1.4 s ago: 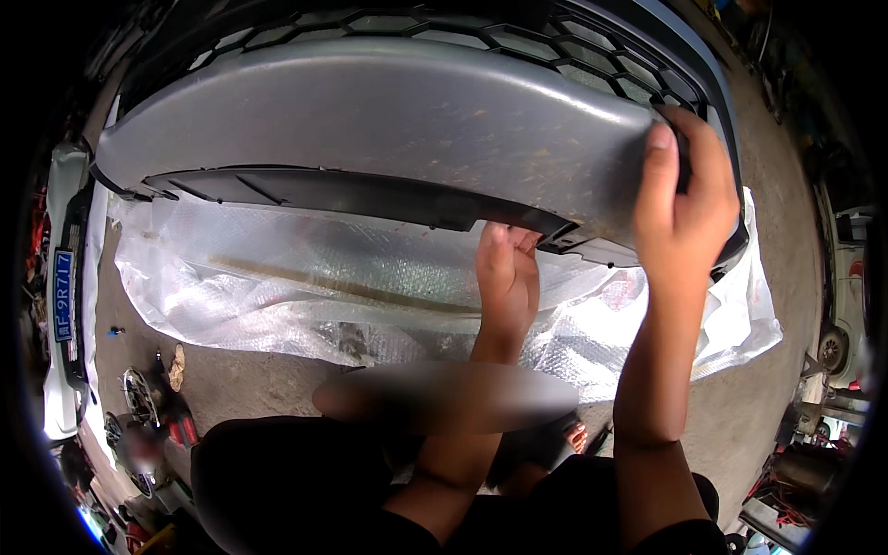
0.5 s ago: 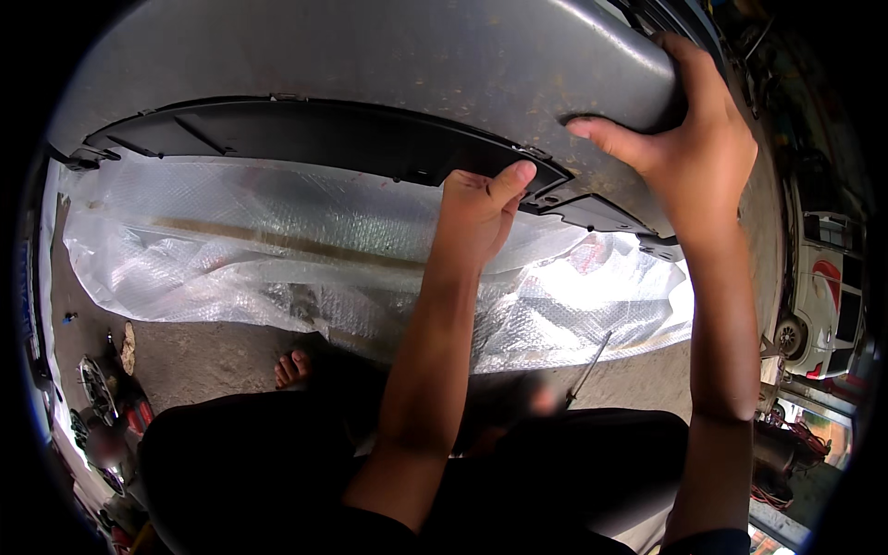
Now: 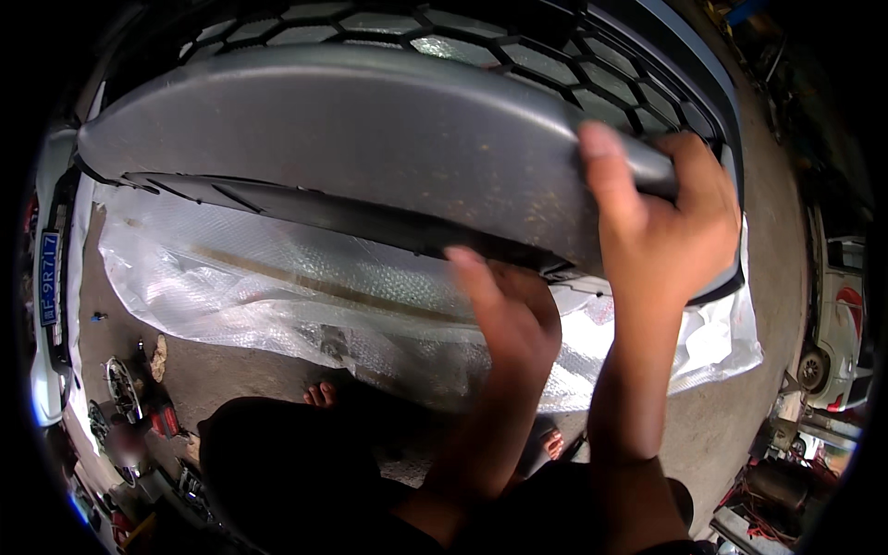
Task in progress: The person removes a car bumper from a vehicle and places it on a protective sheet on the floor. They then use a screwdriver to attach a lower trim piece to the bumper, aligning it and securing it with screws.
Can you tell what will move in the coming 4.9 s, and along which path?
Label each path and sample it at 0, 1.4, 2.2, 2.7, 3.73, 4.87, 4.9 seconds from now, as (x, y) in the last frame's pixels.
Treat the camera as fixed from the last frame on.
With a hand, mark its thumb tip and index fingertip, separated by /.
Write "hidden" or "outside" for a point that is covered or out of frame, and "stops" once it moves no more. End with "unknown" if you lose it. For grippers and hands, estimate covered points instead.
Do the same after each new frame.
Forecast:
car bumper with silver trim and honeycomb grille: (354, 76) (383, 90) (519, 119) (576, 127) (444, 86) (496, 125) (503, 126)
long screwdriver with dark green handle: (580, 447) (580, 447) (580, 447) (627, 436) (768, 446) (722, 413) (724, 414)
left hand: (456, 240)/(501, 213) (459, 235)/(497, 197) (531, 276)/(553, 270) (570, 285)/(586, 279) (583, 278)/(583, 293) (623, 272)/(577, 255) (623, 271)/(576, 256)
right hand: (588, 132)/(654, 148) (617, 168)/(639, 161) (575, 445)/(587, 435) (601, 449)/(600, 441) (752, 348)/(733, 363) (709, 368)/(689, 387) (707, 370)/(687, 388)

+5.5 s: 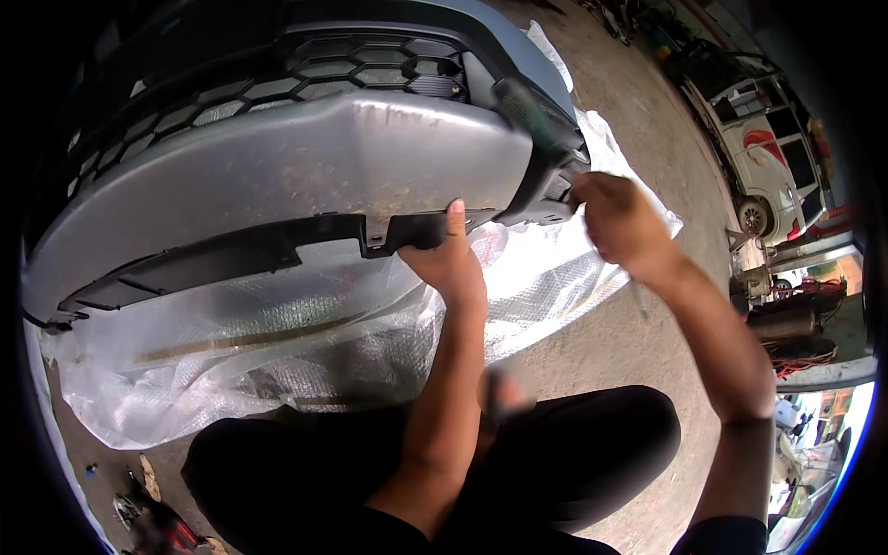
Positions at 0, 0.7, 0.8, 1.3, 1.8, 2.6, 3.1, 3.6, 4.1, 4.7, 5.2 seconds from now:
car bumper with silver trim and honeycomb grille: (229, 132) (212, 139) (206, 147) (202, 143) (136, 168) (137, 174) (119, 176) (106, 173) (111, 171) (161, 205) (183, 281)
long screwdriver with dark green handle: (576, 178) (663, 123) (538, 197) (540, 128) (495, 121) (447, 87) (244, 138) (137, 32) hidden outside (386, 20)
left hand: (454, 202)/(418, 215) (454, 207)/(410, 219) (461, 212)/(417, 219) (382, 250)/(364, 256) (336, 181)/(330, 205) (353, 181)/(344, 207) (172, 268)/(202, 268) (159, 237)/(177, 295) (164, 243)/(174, 294) (186, 289)/(196, 256) (217, 327)/(230, 311)
right hand: (578, 178)/(575, 209) (676, 110)/(637, 146) (529, 201)/(534, 249) (544, 128)/(524, 176) (485, 100)/(491, 151) (422, 61)/(442, 122) (215, 170)/(232, 195) unknown

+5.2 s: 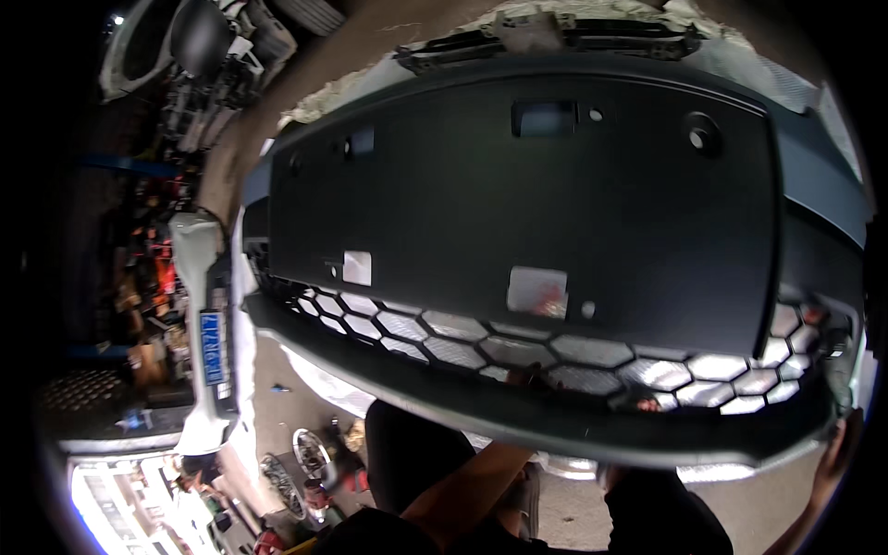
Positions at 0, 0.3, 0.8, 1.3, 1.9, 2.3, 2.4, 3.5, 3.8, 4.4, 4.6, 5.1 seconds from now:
car bumper with silver trim and honeycomb grille: (486, 326) (483, 349) (477, 281) (404, 284) (387, 282) (402, 260) (389, 275) (365, 274) (356, 255) (323, 264) (328, 251) (299, 262)
long screwdriver with dark green handle: (809, 497) (786, 487) (744, 466) outside (398, 463) (307, 406) (284, 380) (299, 409) (186, 362) (225, 360) (243, 356) (253, 362)
left hand: (507, 371)/(527, 364) (429, 369)/(450, 364) (384, 340)/(407, 315) (393, 346)/(425, 316) (403, 339)/(438, 311) (319, 311)/(348, 286) (312, 313)/(343, 287) (317, 306)/(355, 281) (323, 302)/(351, 279) (310, 305)/(320, 292) (314, 300)/(325, 280) (309, 298)/(326, 289)

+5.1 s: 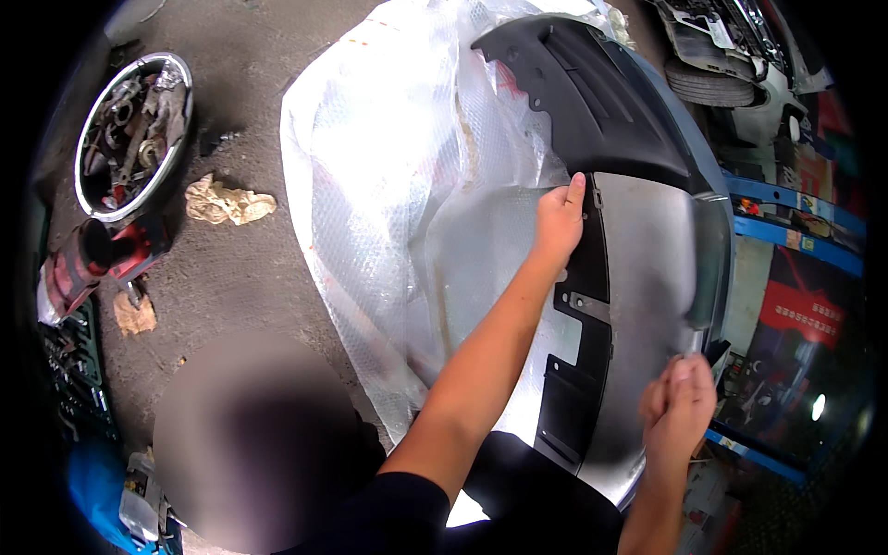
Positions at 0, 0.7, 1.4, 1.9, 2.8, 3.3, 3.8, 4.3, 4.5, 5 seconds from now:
car bumper with silver trim and honeycomb grille: (666, 277) (656, 277) (675, 284) (679, 288) (679, 284) (676, 280) (679, 289) (677, 289) (678, 289) (651, 298)
long screwdriver with dark green handle: (694, 344) (642, 180) (480, 240) (492, 242) (520, 220) (477, 220) (485, 213) (486, 225) (476, 187) (588, 114)
left hand: (578, 177)/(583, 210) (585, 189)/(591, 216) (566, 184)/(573, 226) (567, 182)/(573, 225) (566, 188)/(571, 229) (564, 183)/(575, 222) (562, 187)/(567, 223) (566, 190)/(574, 226) (564, 190)/(566, 221) (569, 184)/(573, 222)
right hand: (687, 362)/(672, 374) (629, 141)/(652, 165) (430, 277)/(436, 257) (457, 264)/(453, 263) (488, 232)/(489, 234) (427, 240)/(427, 234) (425, 234)/(426, 230) (436, 247)/(437, 241) (429, 207)/(435, 195) (519, 137)/(542, 134)

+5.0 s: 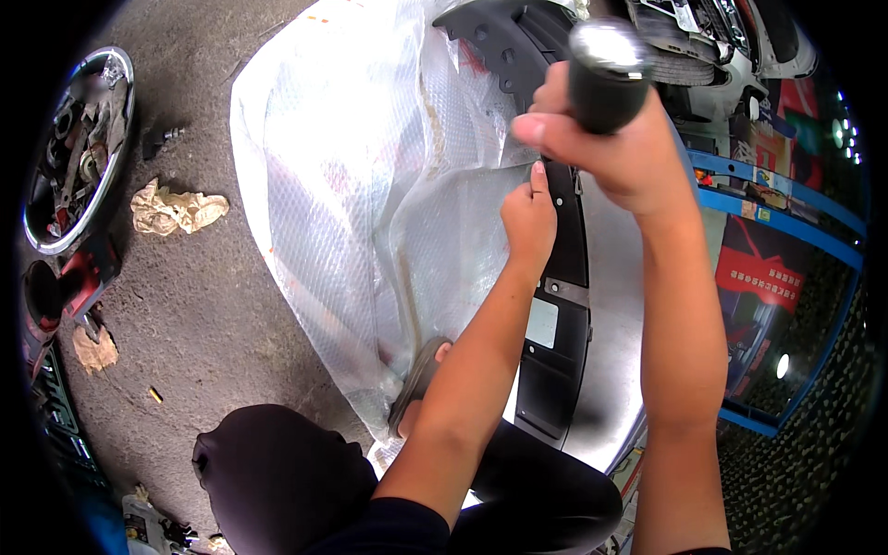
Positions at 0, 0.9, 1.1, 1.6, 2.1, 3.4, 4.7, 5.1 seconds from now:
car bumper with silver trim and honeycomb grille: (624, 277) (642, 275) (642, 276) (628, 279) (617, 266) (570, 337) (603, 320) (601, 325)
long screwdriver with dark green handle: (597, 111) (682, 156) (692, 152) (701, 222) (660, 287) (598, 350) (622, 322) (591, 316)
left hand: (539, 166)/(541, 204) (594, 208)/(557, 191) (594, 209)/(552, 192) (595, 208)/(553, 196) (596, 207)/(550, 196) (535, 164)/(509, 167) (570, 229)/(534, 208) (565, 222)/(530, 202)
right hand: (520, 131)/(542, 128) (693, 122)/(708, 157) (697, 114)/(709, 152) (663, 182)/(678, 213) (687, 319)/(676, 299) (581, 420)/(590, 384) (633, 393)/(642, 363) (596, 392)/(597, 366)

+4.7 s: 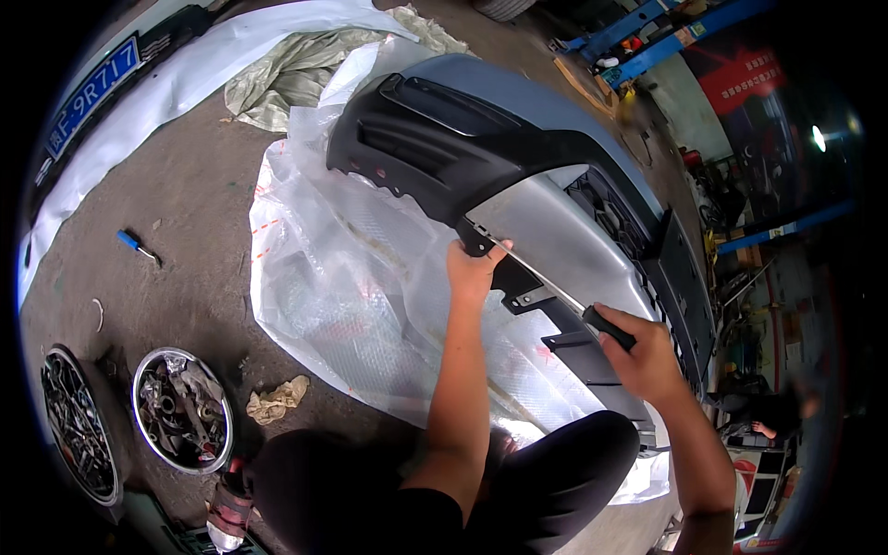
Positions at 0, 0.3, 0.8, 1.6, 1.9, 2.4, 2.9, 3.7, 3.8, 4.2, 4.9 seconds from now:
car bumper with silver trim and honeycomb grille: (604, 264) (604, 269) (602, 278) (586, 276) stops
long screwdriver with dark green handle: (562, 296) (547, 300) (513, 350) (375, 272) (352, 289) (385, 295) (386, 286) (383, 286) (385, 282) (374, 271) (395, 273)
left hand: (506, 241)/(477, 242) (499, 240)/(473, 239) (475, 238)/(453, 230) (385, 282)/(402, 278) (350, 317)/(332, 311) (376, 314)/(366, 316) (378, 301)/(373, 300) (381, 295)/(373, 294) (378, 295)/(370, 295) (366, 284)/(357, 287) (391, 285)/(384, 295)
right hand: (604, 338)/(600, 311) (585, 349)/(579, 328) (518, 377)/(533, 352) (395, 326)/(395, 308) (418, 263)/(411, 258) (479, 258)/(476, 254) (474, 260)/(475, 261) (466, 260)/(463, 256) stops

